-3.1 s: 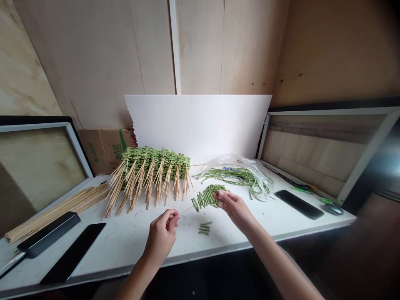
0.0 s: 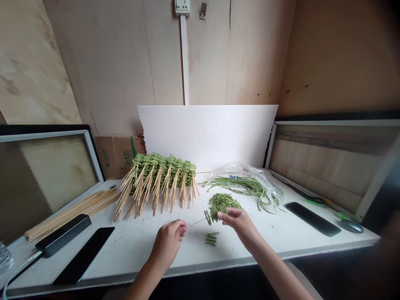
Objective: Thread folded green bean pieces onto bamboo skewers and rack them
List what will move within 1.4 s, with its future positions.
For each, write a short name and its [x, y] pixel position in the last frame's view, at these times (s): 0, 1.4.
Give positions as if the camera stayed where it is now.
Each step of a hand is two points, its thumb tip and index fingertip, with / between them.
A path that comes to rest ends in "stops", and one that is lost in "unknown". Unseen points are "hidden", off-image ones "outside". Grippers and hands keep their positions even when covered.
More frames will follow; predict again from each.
bamboo skewer threaded with green bean pieces: [209, 217] [134, 160]
left hand: [181, 228]/[187, 232] [131, 166]/[126, 165]
right hand: [218, 214]/[226, 220] [230, 227]/[227, 226]

